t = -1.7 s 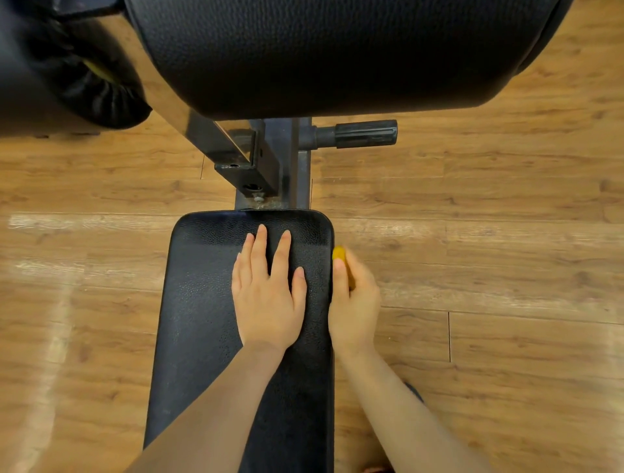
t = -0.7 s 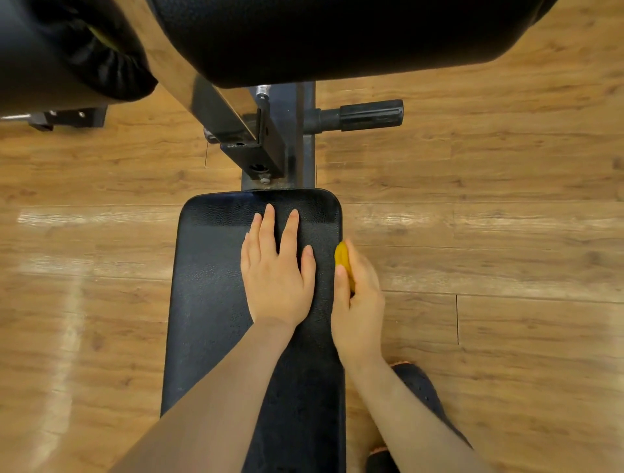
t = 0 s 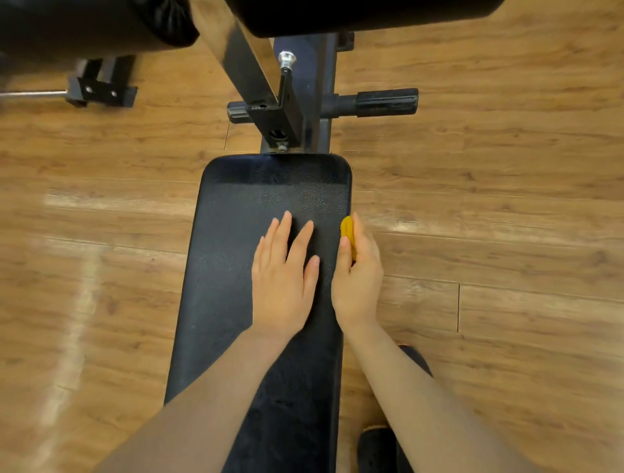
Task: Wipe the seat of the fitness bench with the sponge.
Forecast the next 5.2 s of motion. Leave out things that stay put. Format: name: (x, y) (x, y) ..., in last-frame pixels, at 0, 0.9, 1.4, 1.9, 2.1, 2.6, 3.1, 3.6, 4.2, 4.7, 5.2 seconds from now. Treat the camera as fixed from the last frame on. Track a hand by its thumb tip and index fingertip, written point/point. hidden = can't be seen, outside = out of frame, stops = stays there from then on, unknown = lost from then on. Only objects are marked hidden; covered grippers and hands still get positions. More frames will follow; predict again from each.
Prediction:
yellow sponge: (348, 231) (342, 322) (342, 337) (343, 349) (346, 335) (339, 401) (340, 364) (348, 402) outside outside outside
left hand: (311, 253)/(305, 223) (311, 286)/(306, 252) (307, 351)/(304, 314) (309, 358)/(304, 320) (309, 359)/(305, 321) (308, 359)/(304, 321) (309, 358)/(304, 320) (312, 368)/(305, 325) outside/(287, 452) stops
right hand: (347, 239)/(355, 217) (338, 329)/(349, 300) (340, 345)/(347, 314) (340, 360)/(347, 328) (345, 345)/(350, 317) (337, 414)/(344, 377) (342, 378)/(346, 347) (347, 413)/(353, 380) outside outside outside/(343, 457)

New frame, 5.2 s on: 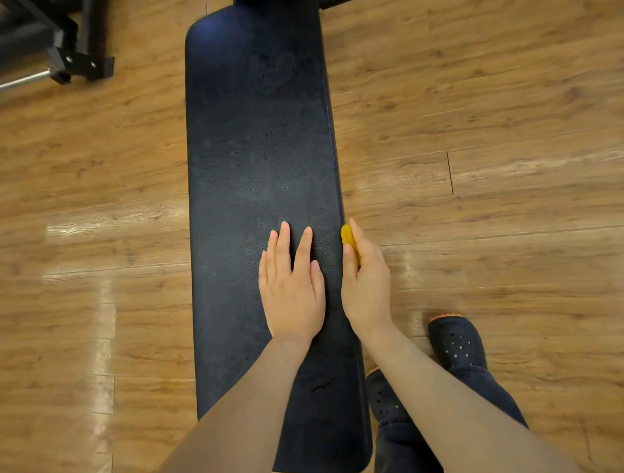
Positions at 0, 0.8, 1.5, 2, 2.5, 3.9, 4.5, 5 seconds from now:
yellow sponge: (348, 238) (350, 301) (368, 374) (366, 414) (279, 301) (200, 229) (156, 91) (162, 67)
left hand: (309, 260)/(302, 231) (309, 272)/(304, 244) (314, 359)/(306, 325) (312, 358)/(306, 326) (244, 347)/(230, 320) (208, 238)/(188, 212) (158, 89)/(139, 78) (165, 60)/(152, 50)
right hand: (347, 246)/(351, 218) (350, 310)/(352, 276) (363, 380)/(367, 347) (365, 423)/(365, 390) (277, 312)/(277, 279) (286, 230)/(268, 174) (209, 57)/(207, 23) (207, 46)/(211, 25)

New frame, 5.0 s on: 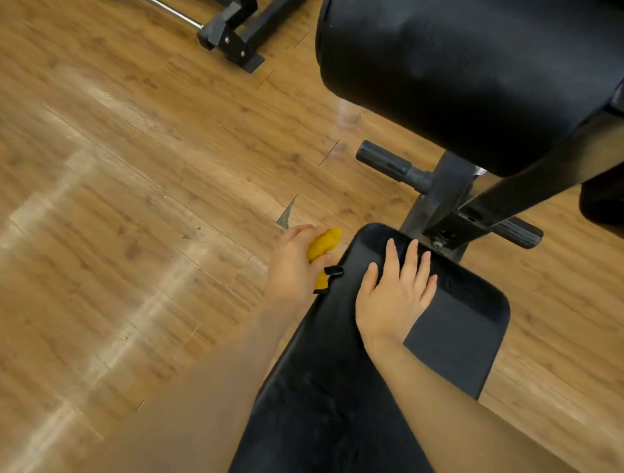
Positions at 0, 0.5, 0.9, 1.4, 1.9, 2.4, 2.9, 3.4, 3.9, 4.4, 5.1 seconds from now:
yellow sponge: (321, 250) (342, 242) (346, 244) (348, 235) (321, 274) (319, 287) (303, 317) (319, 290) (289, 339) (261, 380) (252, 392)
left hand: (330, 252)/(324, 224) (346, 225)/(358, 221) (346, 238)/(352, 224) (353, 228)/(358, 214) (327, 268)/(334, 252) (329, 289)/(332, 265) (308, 319)/(316, 296) (318, 293)/(325, 275) (286, 340)/(293, 315) (260, 382)/(270, 360) (255, 407)/(261, 369)
right hand: (376, 264)/(394, 243) (375, 266)/(395, 243) (375, 265)/(395, 242) (376, 264)/(395, 241) (376, 264)/(396, 240) (376, 263)/(395, 240) (376, 263)/(395, 240) (377, 264)/(396, 240) (310, 357)/(332, 329) stops

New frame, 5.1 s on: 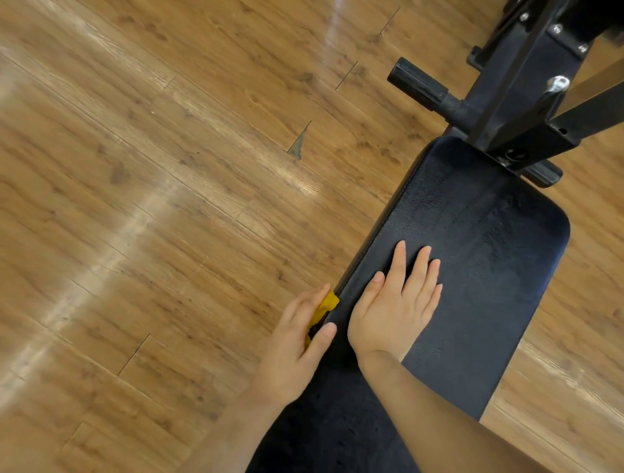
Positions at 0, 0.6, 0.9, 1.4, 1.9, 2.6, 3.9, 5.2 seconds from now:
yellow sponge: (325, 306) (348, 262) (329, 301) (328, 302) (297, 354) (276, 394) outside outside
left hand: (332, 320)/(331, 284) (345, 265)/(348, 241) (326, 306)/(334, 281) (322, 306)/(331, 282) (290, 359)/(300, 331) (268, 400)/(278, 365) outside outside
right hand: (387, 274)/(407, 247) (385, 274)/(408, 247) (386, 275)/(408, 248) (385, 274)/(406, 247) (339, 374)/(356, 338) (339, 376)/(356, 339) (273, 463)/(298, 418) outside

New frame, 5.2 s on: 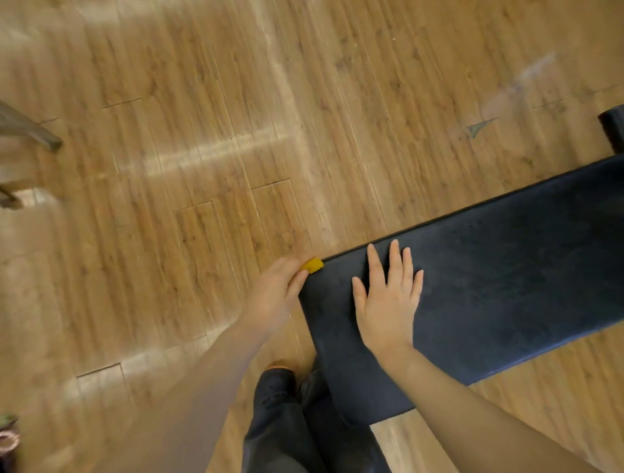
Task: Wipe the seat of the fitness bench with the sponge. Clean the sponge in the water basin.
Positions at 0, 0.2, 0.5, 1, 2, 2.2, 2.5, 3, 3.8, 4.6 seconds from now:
yellow sponge: (311, 266) (298, 280) (297, 292) (433, 291) hidden hidden hidden hidden hidden hidden
left hand: (306, 270)/(314, 254) (301, 286)/(296, 257) (301, 299)/(289, 270) (422, 318)/(434, 249) unknown
right hand: (358, 276)/(374, 250) (357, 276)/(374, 249) (357, 292)/(370, 264) (559, 348)/(593, 282) unknown

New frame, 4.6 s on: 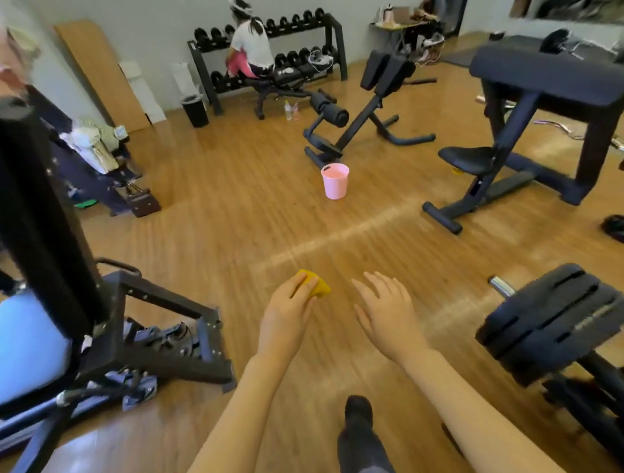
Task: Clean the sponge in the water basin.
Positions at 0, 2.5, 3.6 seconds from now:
yellow sponge: (315, 284) (314, 69) (342, 81)
left hand: (310, 300)/(312, 278) (316, 69)/(311, 69) (345, 80)/(340, 82)
right hand: (358, 307)/(356, 283) (325, 68)/(319, 64) (336, 87)/(330, 85)

